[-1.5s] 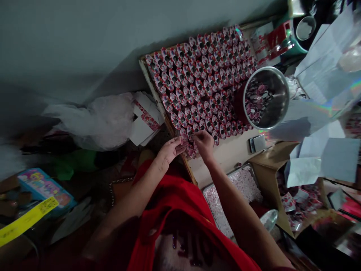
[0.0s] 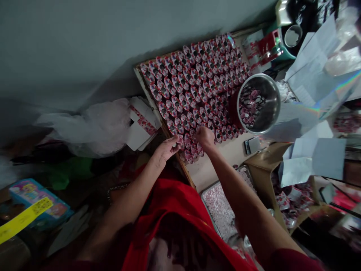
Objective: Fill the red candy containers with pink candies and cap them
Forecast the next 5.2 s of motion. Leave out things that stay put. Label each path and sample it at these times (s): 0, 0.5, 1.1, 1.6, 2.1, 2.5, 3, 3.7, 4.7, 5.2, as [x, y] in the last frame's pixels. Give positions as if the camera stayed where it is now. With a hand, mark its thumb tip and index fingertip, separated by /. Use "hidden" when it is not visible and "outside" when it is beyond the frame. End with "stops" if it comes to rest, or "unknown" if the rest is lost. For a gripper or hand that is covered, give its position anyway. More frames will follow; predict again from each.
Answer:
small bunch of round pink caps: [177, 145] [187, 154] [179, 138] hidden hidden hidden hidden hidden hidden hidden
handful of round pink caps: hidden hidden hidden hidden hidden hidden hidden [249, 96] [176, 96] [166, 123]
left hand: [181, 135]/[180, 137] [197, 144]/[192, 146] [179, 126]/[185, 130] [180, 126]/[193, 131] [176, 119]/[187, 121] [159, 103]/[161, 108] [263, 90]/[260, 86] [259, 86]/[259, 88] [177, 87]/[184, 88] [167, 114]/[172, 114]
right hand: [195, 135]/[196, 134] [194, 149]/[190, 148] [201, 132]/[202, 128] [184, 145]/[181, 143] [182, 134]/[179, 133] [194, 119]/[193, 118] [211, 113]/[214, 111] [271, 92]/[264, 95] [199, 128]/[195, 129] [188, 123]/[187, 124]

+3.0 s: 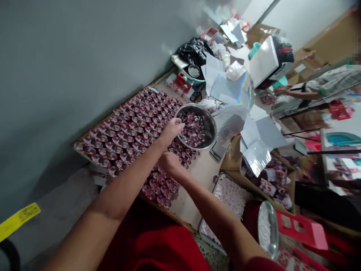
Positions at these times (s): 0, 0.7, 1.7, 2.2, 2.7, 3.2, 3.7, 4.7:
handful of round pink caps: hidden [187, 123] [116, 164] [122, 187] [116, 187] [123, 191] [128, 206] [137, 205]
left hand: [186, 123]/[183, 121] [189, 113]/[190, 114] [114, 155]/[121, 153] [120, 177]/[125, 175] [115, 179]/[118, 176] [118, 182]/[124, 178] [127, 196]/[132, 192] [138, 188]/[140, 193]
right hand: [161, 154]/[164, 150] [197, 116]/[195, 119] [157, 174]/[154, 176] [148, 170]/[148, 171] [148, 168]/[149, 163] [126, 181]/[123, 181] [145, 179]/[145, 179] [134, 196]/[135, 195]

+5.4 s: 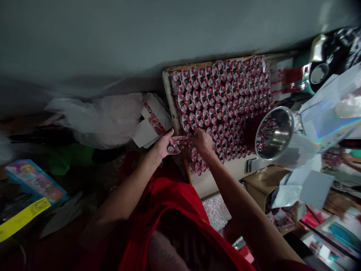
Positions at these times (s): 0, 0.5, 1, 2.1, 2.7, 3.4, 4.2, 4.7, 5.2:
handful of round pink caps: [173, 147] [178, 155] [178, 143] [175, 141] [173, 132] [191, 140] [183, 124] [190, 127] [192, 115]
left hand: [175, 130]/[187, 138] [182, 140]/[184, 146] [179, 133]/[186, 133] [177, 127]/[185, 128] [174, 121]/[180, 119] [198, 133]/[200, 124] [185, 113]/[188, 107] [193, 118]/[194, 110] [193, 104]/[197, 99]
right hand: [192, 139]/[195, 137] [179, 148]/[177, 148] [186, 141]/[181, 140] [178, 136]/[176, 134] [195, 122]/[196, 120] [197, 133]/[199, 138] [201, 118]/[205, 117] [193, 131]/[189, 134] [208, 118]/[209, 116]

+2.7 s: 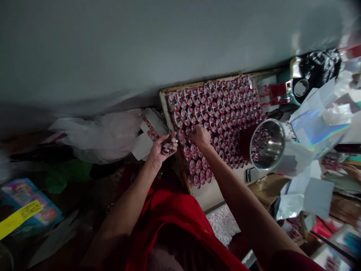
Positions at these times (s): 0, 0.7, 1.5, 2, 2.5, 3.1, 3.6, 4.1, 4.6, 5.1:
handful of round pink caps: [169, 147] [186, 153] [178, 138] [185, 141] [186, 130] [185, 134] [179, 121] [181, 120] [189, 134] [178, 135]
left hand: [170, 136]/[175, 134] [193, 146]/[194, 137] [179, 128]/[182, 122] [187, 132]/[188, 124] [187, 119]/[189, 115] [187, 127]/[188, 119] [176, 114]/[180, 109] [180, 116]/[181, 110] [188, 126]/[191, 127] [178, 130]/[183, 126]
right hand: [190, 134]/[191, 133] [192, 147]/[194, 151] [195, 131]/[199, 130] [187, 146]/[184, 148] [202, 130]/[203, 129] [189, 137]/[185, 136] [200, 113]/[200, 112] [196, 116]/[197, 115] [192, 129]/[189, 129] [195, 116]/[193, 114]

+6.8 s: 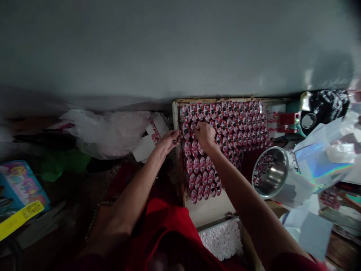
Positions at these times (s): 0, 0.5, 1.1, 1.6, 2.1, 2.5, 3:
handful of round pink caps: [177, 139] [176, 145] [170, 139] [175, 142] [173, 120] [173, 115] [173, 124]
left hand: [182, 132]/[180, 134] [185, 138]/[182, 141] [170, 137]/[176, 132] [180, 137]/[178, 139] [176, 114]/[176, 113] [173, 111]/[175, 107] [173, 115]/[177, 113]
right hand: [196, 130]/[195, 130] [188, 136]/[184, 133] [189, 131]/[191, 126] [182, 143]/[171, 137] [192, 112]/[189, 115] [188, 113]/[190, 112] [176, 124]/[173, 122]

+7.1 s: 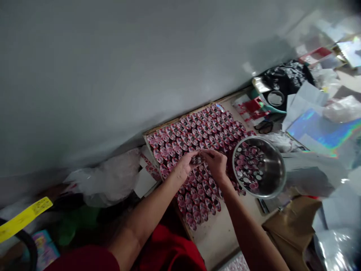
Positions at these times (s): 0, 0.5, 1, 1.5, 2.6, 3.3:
handful of round pink caps: [194, 150] [157, 145] [159, 144] [165, 137] hidden [172, 147]
right hand: [203, 152]/[201, 152] [172, 132]/[172, 132] [170, 135]/[172, 135] [177, 131]/[175, 131] [179, 147]/[179, 146] [186, 139]/[187, 139]

